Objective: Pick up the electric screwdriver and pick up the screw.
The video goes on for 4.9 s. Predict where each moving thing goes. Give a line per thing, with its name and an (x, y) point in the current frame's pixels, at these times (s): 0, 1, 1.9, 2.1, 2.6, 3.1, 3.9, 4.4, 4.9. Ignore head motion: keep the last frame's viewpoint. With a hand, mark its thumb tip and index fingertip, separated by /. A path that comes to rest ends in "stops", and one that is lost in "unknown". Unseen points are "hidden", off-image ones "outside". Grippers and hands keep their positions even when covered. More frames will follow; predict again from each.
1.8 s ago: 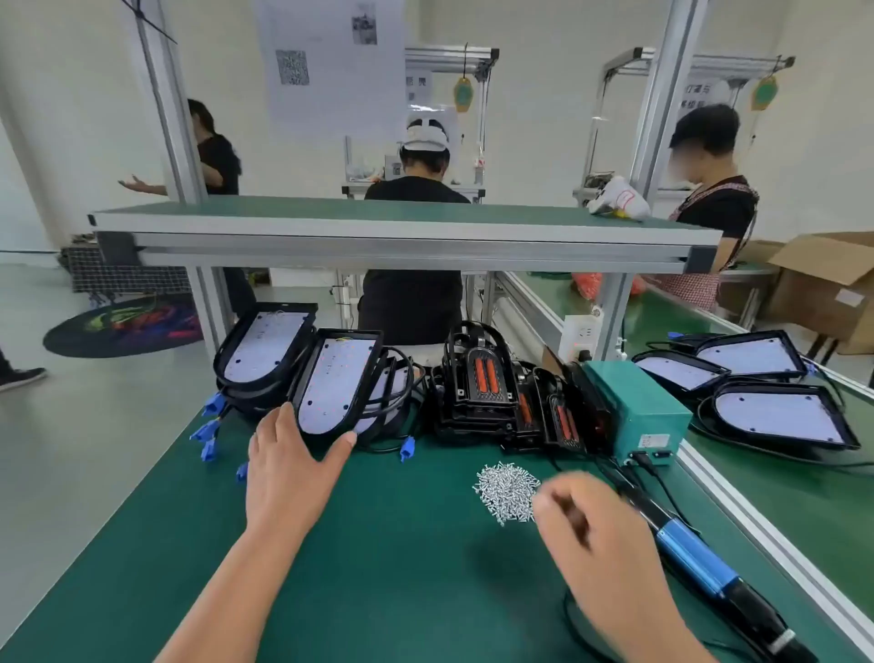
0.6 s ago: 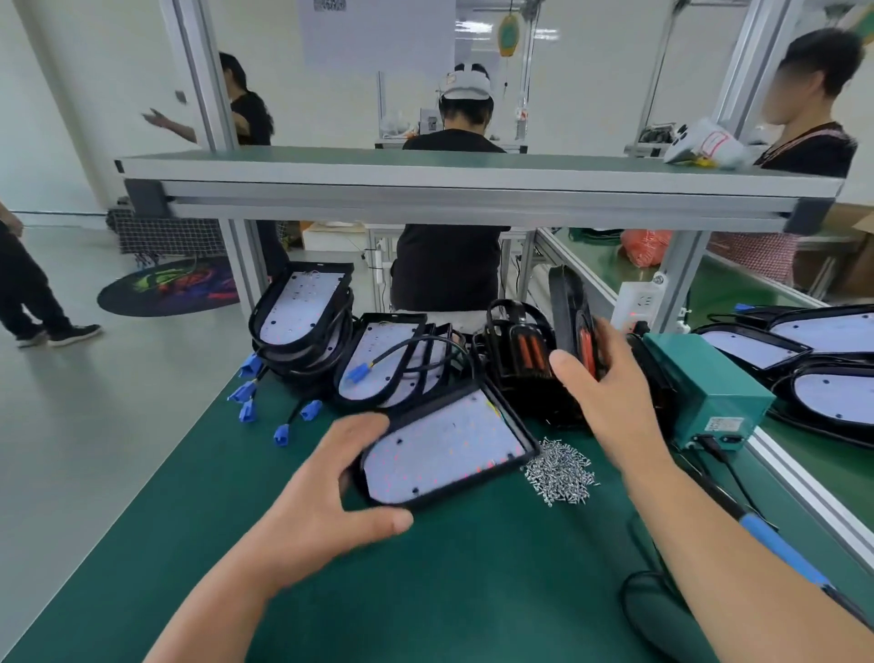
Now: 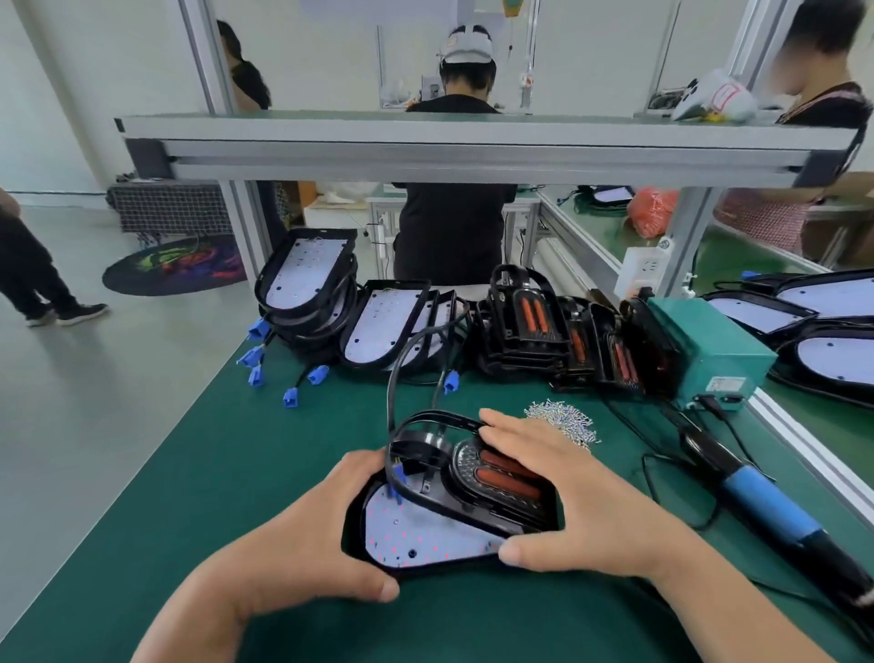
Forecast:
black device casing with white LED panel: (444, 517) (465, 545) (457, 543) (458, 549) (436, 554) (443, 542) (457, 546) stops
black cover with two orange reflectors: (481, 478) (491, 505) (477, 526) (477, 530) (458, 540) (464, 530) (475, 536) stops
blue and black electric screwdriver: (772, 507) (772, 507) (772, 507) (772, 507) (772, 507) (770, 488) (788, 404) (802, 427) (785, 430)
left hand: (389, 585)/(404, 458) (399, 439)/(418, 442) (426, 466)/(445, 453) (431, 473)/(445, 461) (406, 484)/(426, 476) (418, 474)/(435, 463) (513, 403)/(510, 411) (580, 427)/(554, 409) (561, 411)/(568, 418)
right hand: (504, 547)/(483, 426) (513, 578)/(481, 454) (491, 581)/(453, 483) (490, 569)/(455, 490) (697, 434)/(730, 417) (743, 493)/(785, 510) (797, 355)/(763, 367) (820, 382)/(790, 394) (806, 387)/(772, 395)

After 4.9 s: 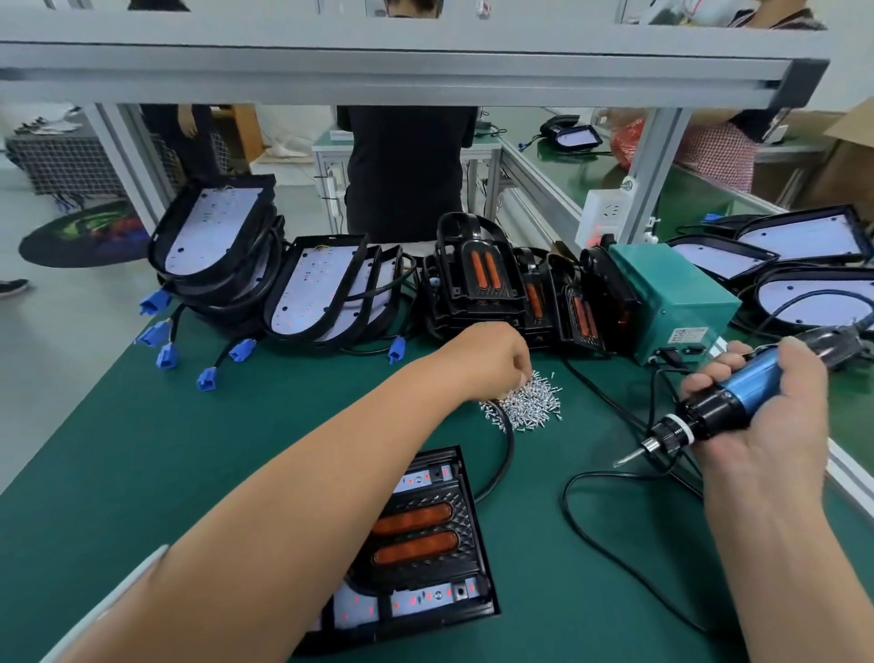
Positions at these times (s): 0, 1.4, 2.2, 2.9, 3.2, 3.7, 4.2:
blue and black electric screwdriver: (751, 384) (558, 323) (567, 335) (562, 334) (559, 332) (555, 328) (563, 341)
left hand: (516, 375)/(523, 382) (398, 408)/(410, 399) (446, 420)/(458, 413) (450, 427)/(463, 420) (450, 428)/(462, 420) (451, 435)/(460, 423) (461, 420)/(463, 415)
right hand: (775, 337)/(738, 346) (603, 275)/(588, 289) (615, 294)/(599, 303) (603, 293)/(587, 299) (600, 293)/(588, 300) (594, 284)/(584, 294) (594, 299)/(576, 320)

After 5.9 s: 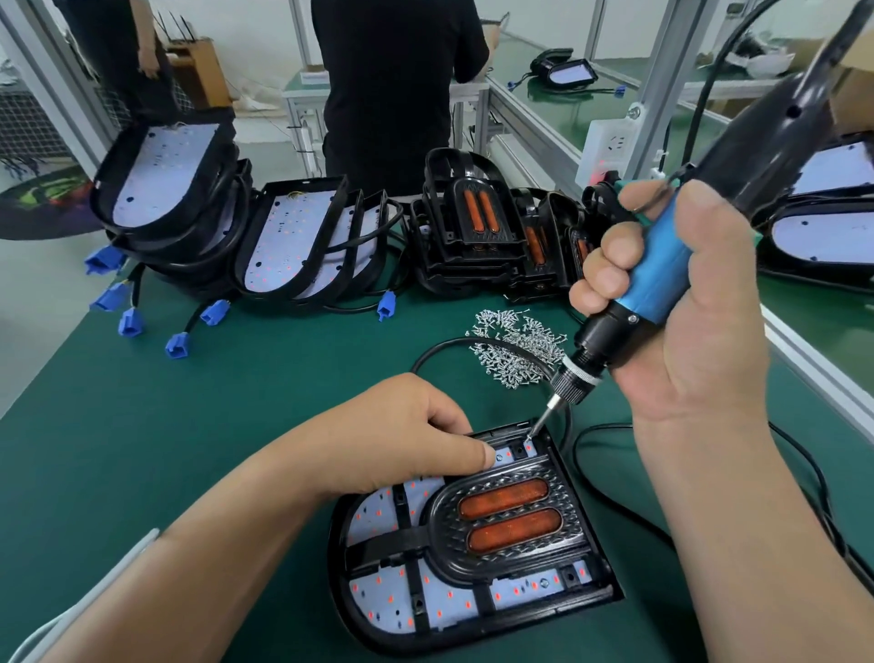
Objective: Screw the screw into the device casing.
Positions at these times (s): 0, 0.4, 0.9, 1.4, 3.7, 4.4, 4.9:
blue and black electric screwdriver: (665, 262) (660, 267) (660, 267) (650, 273) (627, 291) (625, 280) (624, 275)
left hand: (492, 458)/(438, 472) (492, 457)/(429, 468) (491, 457)/(431, 469) (490, 459)/(426, 466) (488, 457)/(430, 467) (495, 423)/(488, 433) (437, 364)/(456, 367)
right hand: (666, 198)/(621, 214) (662, 200)/(615, 210) (662, 201)/(614, 210) (651, 209)/(597, 212) (611, 241)/(584, 251) unknown

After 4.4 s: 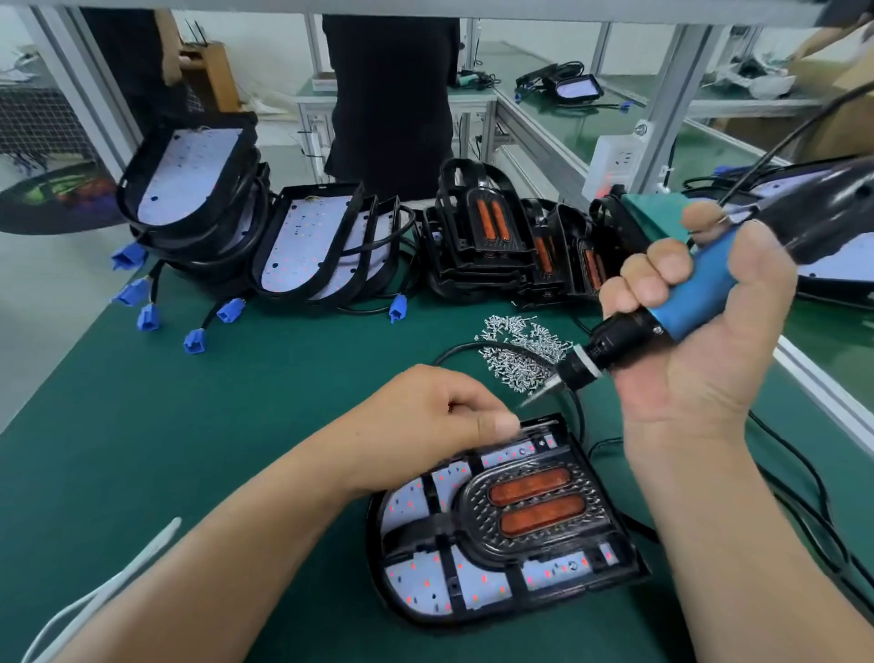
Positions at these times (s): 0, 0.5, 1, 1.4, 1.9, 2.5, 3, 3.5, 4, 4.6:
blue and black electric screwdriver: (636, 289) (633, 285) (615, 269) (623, 275) (618, 276) (610, 271) (595, 278) (610, 285) (584, 289) (523, 311)
small handful of silver screws: hidden (438, 390) (426, 405) hidden hidden hidden hidden (402, 397) hidden hidden
small silver screw: hidden hidden hidden (472, 364) (466, 376) (464, 367) (461, 372) (457, 369) (453, 456) (444, 471)
left hand: (507, 423)/(498, 433) (449, 366)/(467, 370) (459, 372)/(466, 373) (468, 372)/(481, 375) (463, 387)/(475, 375) (458, 381)/(465, 366) (453, 382)/(455, 368) (435, 351)/(446, 379) (428, 447)/(364, 455) (432, 448)/(376, 468)

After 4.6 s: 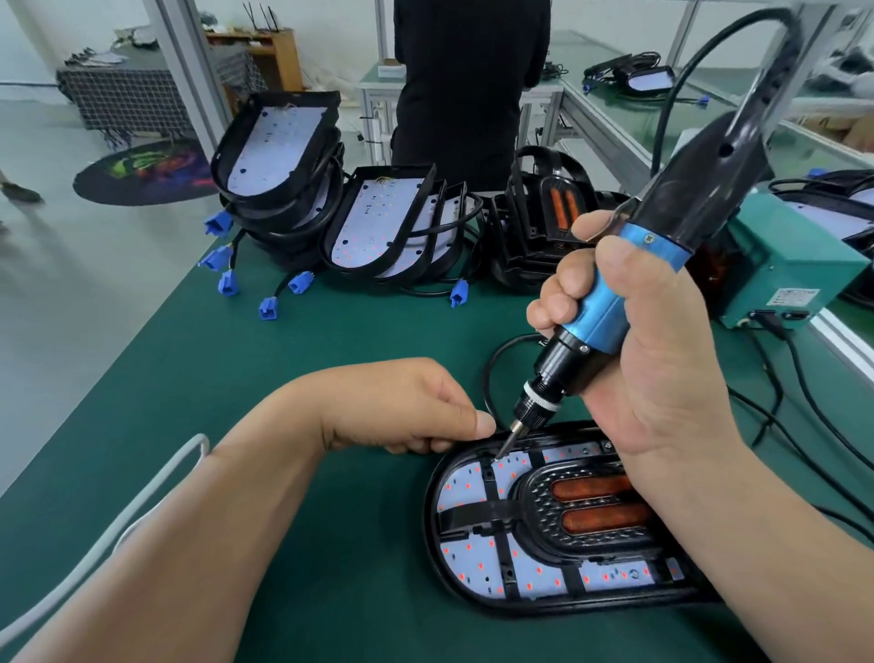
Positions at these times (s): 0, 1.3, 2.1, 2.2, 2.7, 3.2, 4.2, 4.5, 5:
blue and black electric screwdriver: (615, 298) (579, 321) (680, 275) (682, 273) (695, 272) (698, 274) (700, 273) (700, 272) (692, 269)
small silver screw: (498, 457) (489, 471) stops
left hand: (499, 430)/(440, 443) (492, 425)/(440, 433) (475, 360)/(498, 362) (482, 346)/(502, 346) (491, 340)/(504, 345) (473, 332)/(481, 331) (522, 374)/(528, 379) (516, 373)/(528, 378) (514, 371)/(518, 376)
right hand: (589, 249)/(573, 237) (530, 301)/(497, 268) (684, 229)/(659, 211) (690, 227)/(669, 217) (702, 224)/(687, 219) (706, 223)/(690, 220) (712, 223)/(697, 217) (708, 225)/(696, 216) (696, 215)/(688, 214)

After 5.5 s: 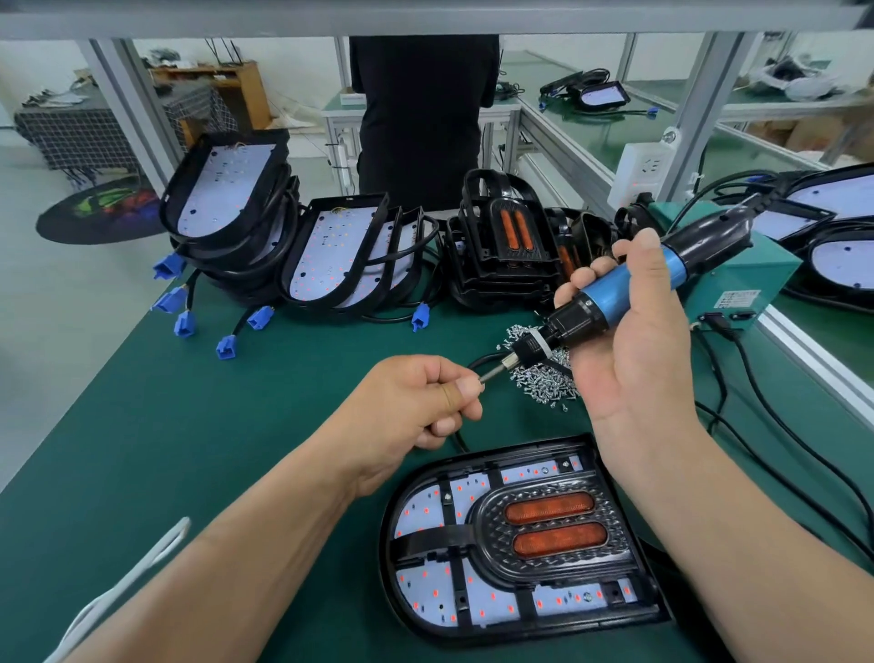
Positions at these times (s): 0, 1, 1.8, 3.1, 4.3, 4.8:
blue and black electric screwdriver: (623, 288) (640, 306) (587, 367) (540, 418) (661, 294) (657, 295)
small silver screw: (479, 381) (491, 448) (481, 548) (468, 575) stops
left hand: (471, 389)/(473, 397) (491, 469)/(447, 480) (490, 454)/(471, 477) (487, 471)/(438, 467) (435, 398)/(455, 384) (469, 396)/(488, 387)
right hand: (631, 236)/(613, 253) (648, 246)/(612, 260) (572, 303)/(532, 302) (497, 404)/(455, 368) (660, 251)/(645, 252) (662, 249)/(651, 253)

